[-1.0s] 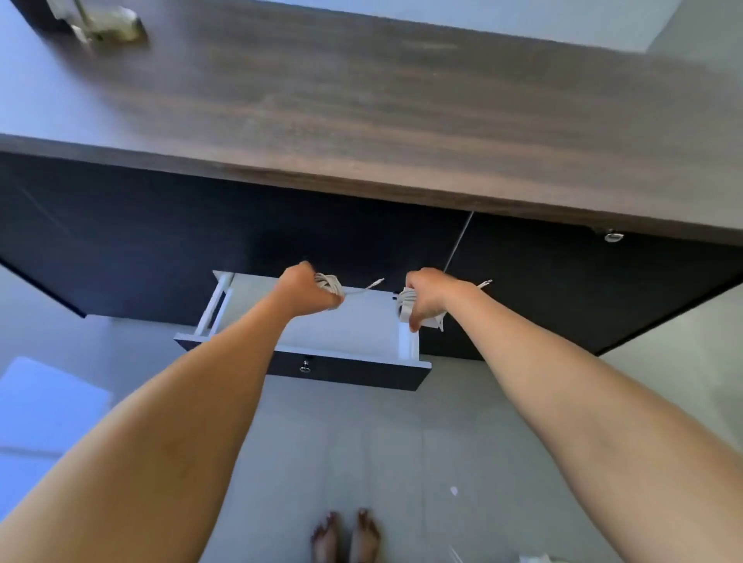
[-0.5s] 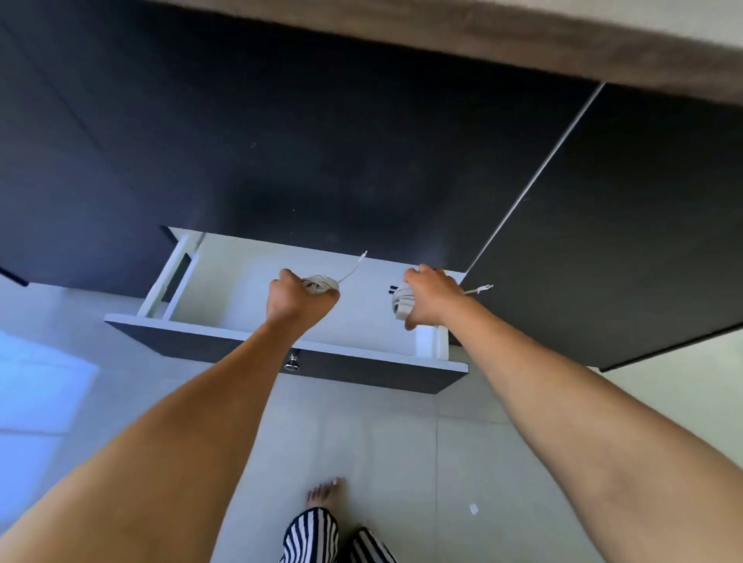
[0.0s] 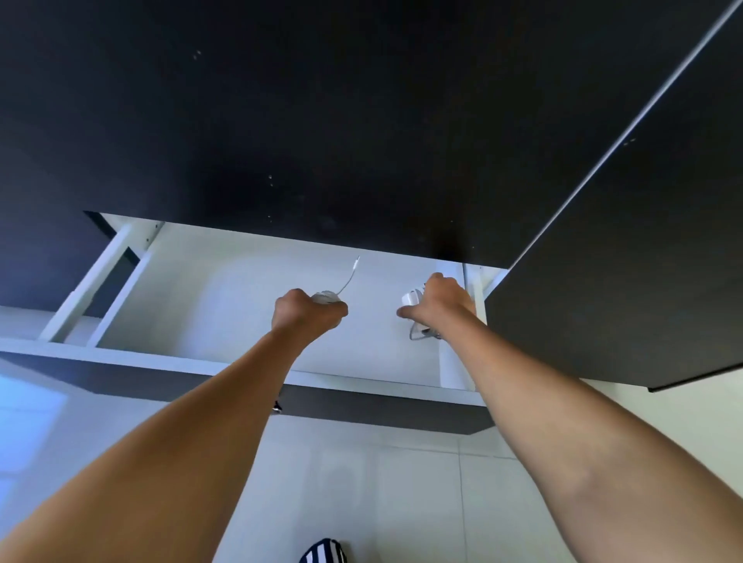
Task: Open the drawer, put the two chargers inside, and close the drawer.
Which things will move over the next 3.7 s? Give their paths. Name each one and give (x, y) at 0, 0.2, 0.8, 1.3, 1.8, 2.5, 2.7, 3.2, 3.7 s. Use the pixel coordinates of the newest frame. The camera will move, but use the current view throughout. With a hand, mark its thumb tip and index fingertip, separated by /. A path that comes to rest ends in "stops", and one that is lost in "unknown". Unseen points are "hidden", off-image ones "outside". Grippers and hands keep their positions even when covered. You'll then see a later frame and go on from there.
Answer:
small white charger with coiled cable: (326, 300) (339, 300) (357, 297) (382, 295) (390, 301) (382, 300) (382, 300) (382, 300) hidden
white charger brick wrapped in cable: (416, 308) (418, 298) (421, 296) (433, 296) (433, 296) (433, 296) (433, 296) (433, 296) hidden
white drawer with black front: (273, 331) (273, 331) (273, 331) (273, 331) (273, 331) (289, 325) (292, 324) (298, 295) (321, 280)
left hand: (339, 310)/(331, 320) (346, 312)/(342, 317) (370, 298)/(355, 309) (402, 291)/(373, 299) (386, 295)/(355, 290) (186, 361)/(230, 375) (183, 352)/(234, 348) (219, 270)/(268, 278) (240, 207)/(279, 224)
right hand: (398, 310)/(428, 292) (401, 295)/(426, 290) (408, 288)/(430, 284) (405, 339)/(423, 314) (413, 340)/(427, 331) (474, 401)/(441, 378) (480, 380)/(445, 350) (471, 319)/(451, 293) (470, 258)/(445, 250)

